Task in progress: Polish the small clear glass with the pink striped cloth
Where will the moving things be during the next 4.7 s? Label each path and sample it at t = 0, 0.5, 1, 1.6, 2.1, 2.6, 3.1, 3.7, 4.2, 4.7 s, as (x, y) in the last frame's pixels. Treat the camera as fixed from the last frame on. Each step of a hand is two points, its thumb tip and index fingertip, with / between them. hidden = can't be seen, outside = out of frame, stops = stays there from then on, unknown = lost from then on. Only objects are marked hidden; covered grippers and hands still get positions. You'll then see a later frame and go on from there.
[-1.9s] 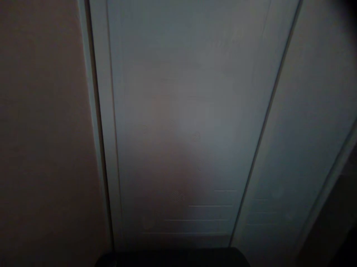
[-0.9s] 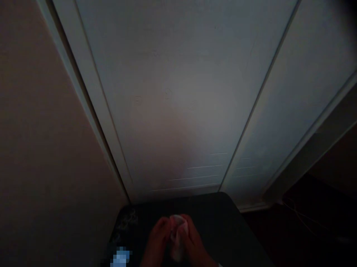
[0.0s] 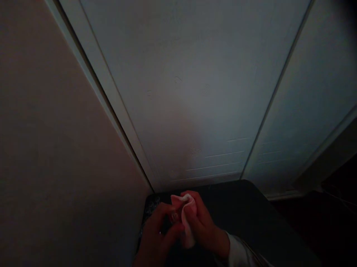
pink and white striped cloth: (186, 217) (200, 235) (205, 246) (194, 231) (193, 226) (201, 231) (201, 231) (195, 245) (201, 252) (201, 251)
small clear glass: (175, 218) (188, 236) (190, 243) (181, 227) (184, 226) (189, 228) (191, 225) (184, 227) (186, 224) (185, 228)
left hand: (180, 223)/(178, 218) (193, 249)/(188, 237) (197, 263)/(194, 244) (185, 236)/(185, 230) (188, 235)/(191, 230) (193, 234)/(193, 229) (188, 233)/(187, 229) (181, 227)/(182, 223) (181, 224)/(184, 218) (182, 232)/(184, 224)
right hand: (187, 207)/(180, 198) (195, 220)/(194, 214) (198, 228)/(198, 230) (181, 214)/(185, 218) (184, 210)/(185, 214) (191, 208)/(191, 217) (198, 203)/(194, 215) (193, 227)/(192, 226) (191, 227)/(199, 231) (192, 229)/(191, 233)

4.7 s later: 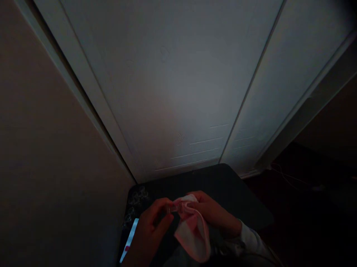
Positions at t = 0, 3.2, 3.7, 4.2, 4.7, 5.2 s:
pink and white striped cloth: (192, 227) (178, 212) (181, 210) (184, 207) (189, 220) (189, 226)
small clear glass: (175, 209) hidden (175, 202) (181, 196) (181, 201) (181, 207)
right hand: (183, 207)/(181, 212) (179, 192)/(173, 219) unknown

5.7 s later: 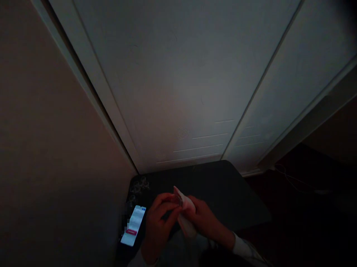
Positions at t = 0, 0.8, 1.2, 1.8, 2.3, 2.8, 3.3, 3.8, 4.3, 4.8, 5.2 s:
pink and white striped cloth: (186, 211) (188, 217) (192, 213) (190, 216) (187, 221) (185, 213) (176, 212) (177, 207) (184, 205) (179, 209) (182, 210)
small clear glass: (178, 203) (173, 206) (182, 208) (180, 205) (178, 204) (176, 203) (165, 208) (169, 203) (173, 205) stops
left hand: (177, 207)/(179, 208) (172, 203)/(170, 200) (182, 213)/(182, 205) (179, 209)/(181, 198) (177, 207)/(179, 196) (178, 207)/(174, 196) (160, 203)/(158, 196) (169, 207)/(168, 202) (175, 213)/(174, 199) (167, 206)/(166, 200) (172, 207)/(172, 201)
right hand: (182, 210)/(181, 210) (189, 207)/(181, 212) (192, 200)/(185, 203) (189, 199)/(181, 197) (186, 208)/(175, 204) (184, 204)/(181, 202) (174, 214)/(170, 216) (184, 194)/(171, 203) (184, 199)/(174, 197) (175, 210)/(171, 197) (179, 206)/(175, 204)

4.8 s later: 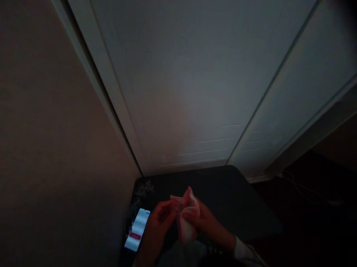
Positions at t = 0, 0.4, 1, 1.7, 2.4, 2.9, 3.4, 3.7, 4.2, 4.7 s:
pink and white striped cloth: (188, 214) (191, 215) (195, 215) (191, 207) (195, 206) (196, 214) (199, 213) (201, 212) (196, 211) (194, 209)
small clear glass: (178, 208) (180, 209) hidden hidden hidden (185, 211) (188, 213) (191, 214) (184, 209) (190, 208)
left hand: (175, 211)/(174, 204) (180, 212)/(180, 205) (184, 218)/(186, 205) (184, 224)/(186, 216) (186, 216)/(187, 205) (181, 210)/(183, 205) (188, 218)/(189, 209) (191, 222)/(191, 214) (179, 207)/(180, 203) (186, 217)/(189, 205)
right hand: (184, 215)/(179, 201) (188, 212)/(184, 208) (192, 203)/(190, 208) (184, 205)/(186, 205) (193, 196)/(186, 198) (191, 210)/(190, 206) unknown

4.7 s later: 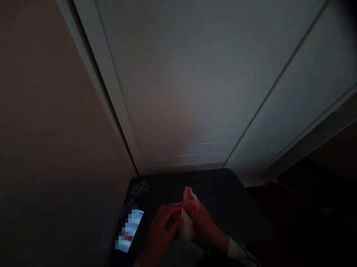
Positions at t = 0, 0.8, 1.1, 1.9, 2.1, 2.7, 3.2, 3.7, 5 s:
pink and white striped cloth: (189, 212) (209, 212) (214, 212) (252, 207) (258, 211) (215, 198) (201, 199) (201, 206) (207, 201)
small clear glass: (185, 211) (195, 210) (206, 208) (247, 202) (252, 204) (207, 195) (187, 198) (199, 202) (195, 203)
left hand: (180, 220)/(184, 208) (192, 207)/(192, 207) (202, 202)/(203, 207) (251, 202)/(240, 203) (259, 210)/(249, 207) (206, 207)/(210, 193) (189, 207)/(193, 195) (202, 206)/(200, 194) (200, 208)/(194, 199)

